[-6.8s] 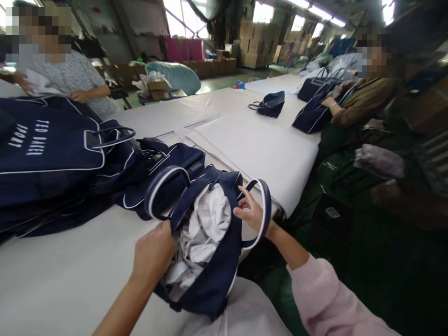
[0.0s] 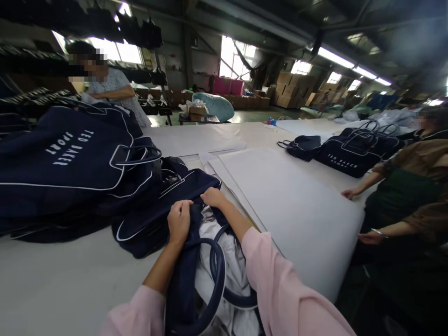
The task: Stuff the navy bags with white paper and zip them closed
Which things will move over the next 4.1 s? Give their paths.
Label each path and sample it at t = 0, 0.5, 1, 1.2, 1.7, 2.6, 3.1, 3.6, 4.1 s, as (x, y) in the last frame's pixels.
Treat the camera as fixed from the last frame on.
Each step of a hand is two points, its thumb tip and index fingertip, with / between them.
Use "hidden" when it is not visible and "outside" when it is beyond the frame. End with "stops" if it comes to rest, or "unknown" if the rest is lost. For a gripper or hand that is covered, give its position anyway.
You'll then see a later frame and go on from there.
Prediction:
navy duffel bag with white piping: (210, 271) (209, 269) (200, 244) (205, 242) (217, 283) (221, 261) (211, 289) (216, 310) (218, 310)
left hand: (186, 206)/(193, 207) (178, 203)/(184, 202) (179, 210)/(183, 205) (184, 210)/(191, 206) (184, 211)/(195, 208) (211, 209)/(214, 199) (207, 216)/(215, 208) (196, 271)/(191, 249) (203, 290)/(192, 287)
right hand: (201, 197)/(205, 201) (199, 209)/(207, 201) unknown

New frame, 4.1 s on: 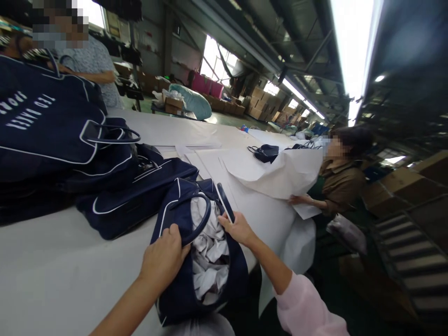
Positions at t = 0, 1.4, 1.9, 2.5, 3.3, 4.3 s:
navy duffel bag with white piping: (199, 250) (186, 254) (188, 243) (185, 243) (193, 255) (165, 280)
left hand: (188, 239)/(179, 238) (182, 250)/(173, 268) (202, 250)/(203, 259) (201, 248)/(199, 260) (194, 259)/(188, 275) (157, 242)/(144, 254)
right hand: (220, 217)/(224, 223) (197, 249)/(205, 267) (226, 199)/(228, 209) (205, 194)/(205, 193) (208, 206)/(214, 209) (222, 258)/(226, 265)

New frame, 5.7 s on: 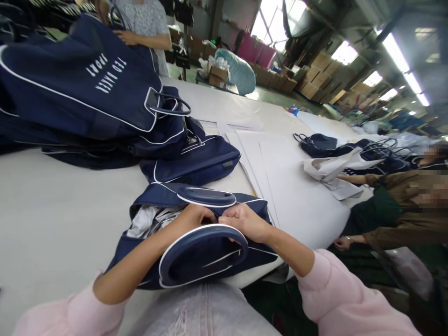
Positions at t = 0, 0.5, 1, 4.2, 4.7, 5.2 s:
navy duffel bag with white piping: (196, 238) (195, 244) (197, 241) hidden (179, 271) (188, 281)
left hand: (217, 227)/(216, 232) (228, 229)/(231, 232) (215, 229)/(222, 226) unknown
right hand: (217, 220)/(226, 232) (232, 237)/(236, 233) (240, 228)/(234, 220) unknown

